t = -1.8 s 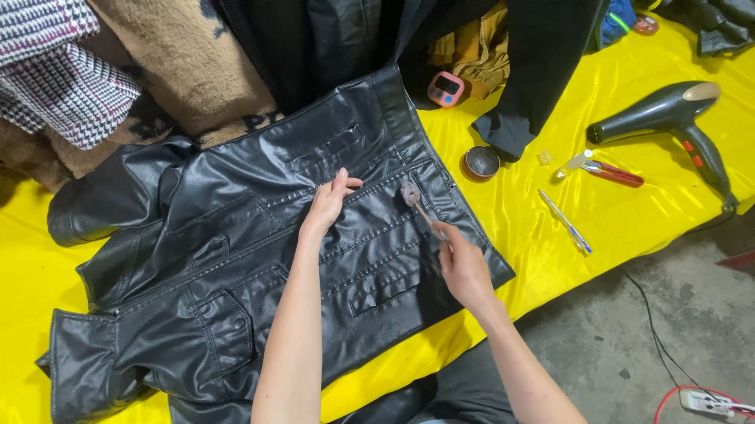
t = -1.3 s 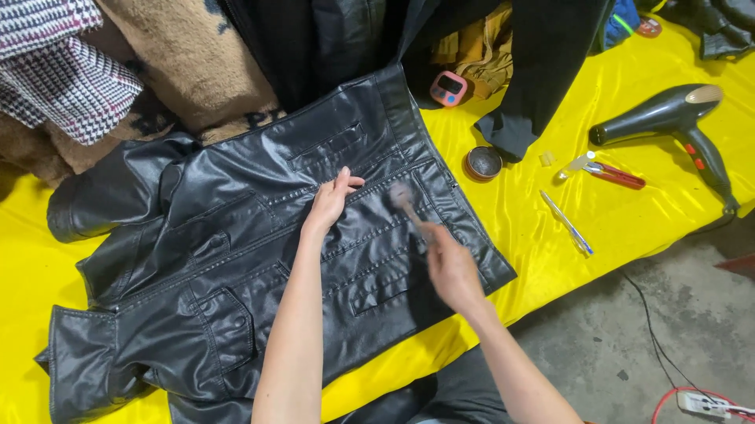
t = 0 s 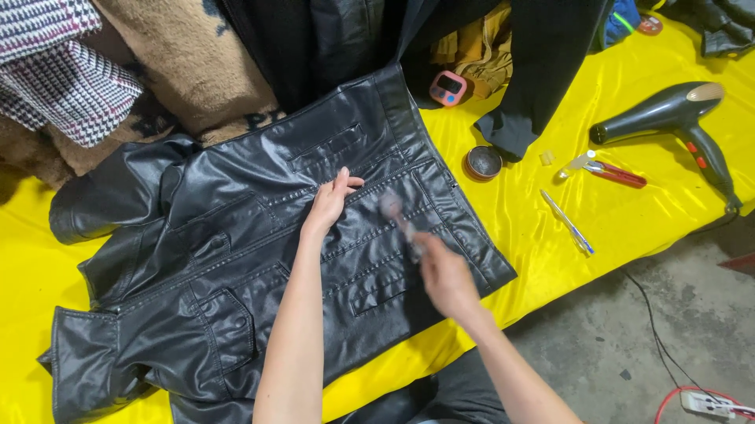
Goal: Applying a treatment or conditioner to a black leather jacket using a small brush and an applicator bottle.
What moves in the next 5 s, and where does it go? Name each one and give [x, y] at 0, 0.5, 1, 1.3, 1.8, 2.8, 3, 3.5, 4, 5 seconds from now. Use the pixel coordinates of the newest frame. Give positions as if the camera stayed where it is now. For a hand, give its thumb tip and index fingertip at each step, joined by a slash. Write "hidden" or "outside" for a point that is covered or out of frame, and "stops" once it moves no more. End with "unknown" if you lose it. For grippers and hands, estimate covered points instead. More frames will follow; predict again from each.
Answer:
small wooden-handled brush: [408, 231] [392, 246] [389, 247] [400, 222] [514, 183] [511, 194] stops
small clear spray bottle with white top: [573, 165] [573, 165] [573, 165] [573, 165] [573, 165] [580, 167] [560, 160] [418, 209] [404, 219] [403, 223]
right hand: [426, 264]/[412, 240] [415, 280]/[399, 256] [410, 277]/[394, 255] [416, 250]/[401, 224] [522, 210]/[516, 188] [568, 167]/[580, 160] [537, 157]/[547, 158] [396, 208]/[403, 203] [387, 217]/[394, 204] [392, 227]/[396, 203]

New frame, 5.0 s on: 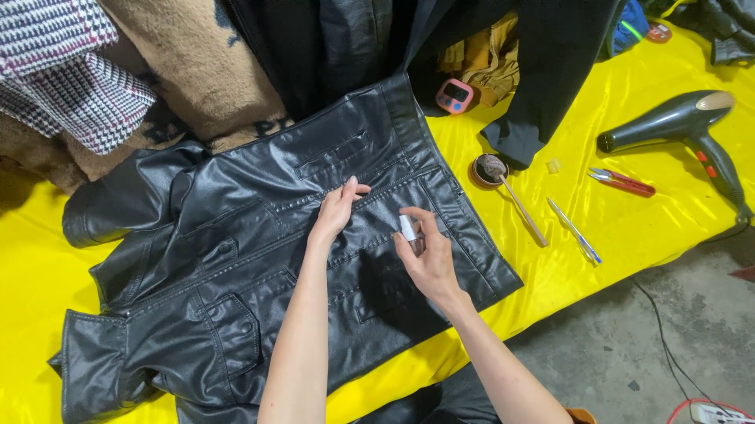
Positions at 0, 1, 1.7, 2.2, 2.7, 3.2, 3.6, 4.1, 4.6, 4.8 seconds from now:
small clear spray bottle with white top: [410, 233] [404, 230] [432, 220] [430, 213] [394, 231] [384, 232] [393, 225] [386, 232] [424, 217] [430, 221]
right hand: [399, 236]/[403, 212] [393, 226]/[393, 213] [423, 217]/[424, 203] [418, 210]/[421, 197] [381, 227]/[380, 220] [369, 231]/[370, 216] [377, 223]/[379, 206] [374, 231]/[374, 221] [411, 216]/[416, 200] [417, 220]/[421, 208]

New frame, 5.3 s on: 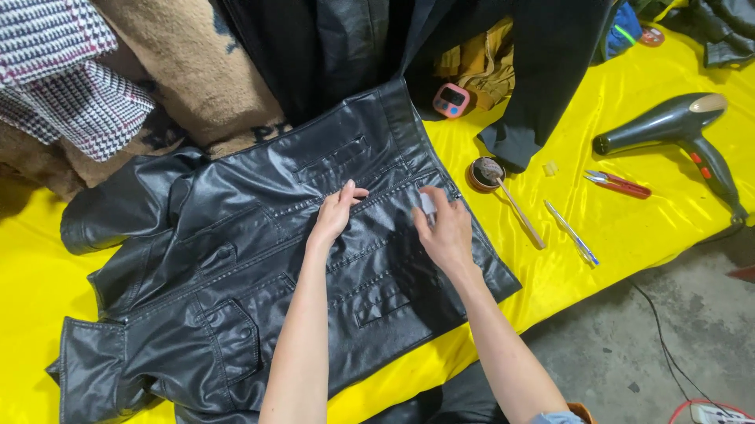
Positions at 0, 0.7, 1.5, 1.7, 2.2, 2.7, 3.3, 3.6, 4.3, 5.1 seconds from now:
small clear spray bottle with white top: [428, 208] [422, 205] [389, 213] [373, 238] [391, 217] [431, 212] [392, 222] [385, 214] [427, 213] [424, 204]
right hand: [415, 209]/[418, 193] [410, 212]/[413, 197] [374, 222]/[376, 206] [363, 243]/[361, 235] [381, 222]/[378, 208] [418, 216]/[419, 207] [382, 235]/[379, 215] [373, 221]/[374, 200] [418, 220]/[417, 202] [413, 209]/[416, 188]

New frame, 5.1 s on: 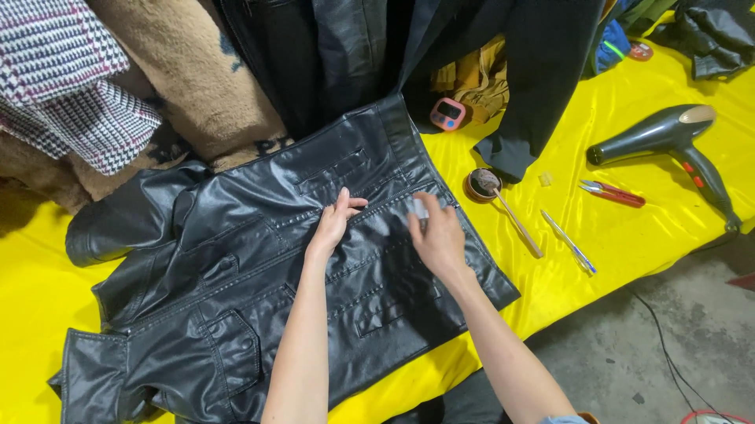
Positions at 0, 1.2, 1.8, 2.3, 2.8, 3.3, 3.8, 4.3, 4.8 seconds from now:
small clear spray bottle with white top: [421, 213] [444, 200] [424, 196] [382, 225] [403, 233] [424, 224] [422, 205] [412, 203] [377, 242]
right hand: [411, 217]/[413, 197] [433, 204]/[436, 185] [416, 203]/[418, 184] [375, 228]/[372, 214] [395, 242]/[393, 227] [418, 234]/[415, 221] [413, 211]/[411, 197] [403, 211]/[403, 195] [368, 250]/[366, 241]

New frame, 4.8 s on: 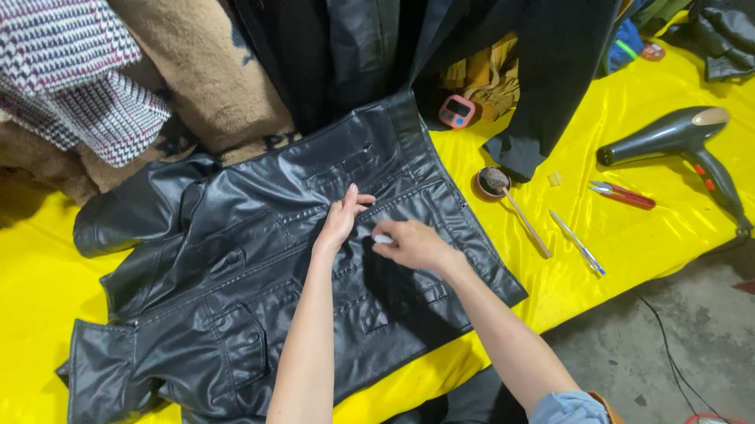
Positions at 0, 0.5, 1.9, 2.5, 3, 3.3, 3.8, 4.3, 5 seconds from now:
small clear spray bottle with white top: [385, 239] [444, 207] [377, 238] [408, 202] [436, 207] [440, 211] [429, 203] [404, 214] [404, 213]
right hand: [376, 247]/[374, 237] [433, 218]/[431, 194] [371, 243]/[369, 231] [399, 206]/[401, 187] [424, 212]/[424, 201] [428, 217]/[429, 202] [417, 210]/[421, 190] [393, 220]/[394, 200] [393, 218]/[394, 202]

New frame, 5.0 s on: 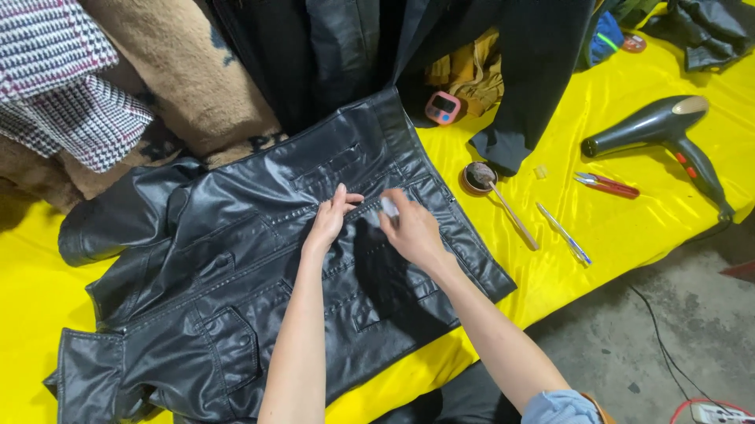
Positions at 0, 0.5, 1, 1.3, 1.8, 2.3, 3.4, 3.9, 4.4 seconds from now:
small clear spray bottle with white top: [390, 210] [393, 224] [421, 199] [426, 197] [450, 202] [640, 181] [640, 156] [629, 152] [632, 156]
right hand: [380, 215]/[380, 199] [386, 232]/[383, 214] [410, 205]/[412, 187] [414, 201]/[418, 185] [438, 207]/[441, 186] [631, 173]/[645, 171] [630, 152]/[643, 144] [615, 154]/[630, 145] [610, 194]/[616, 178]

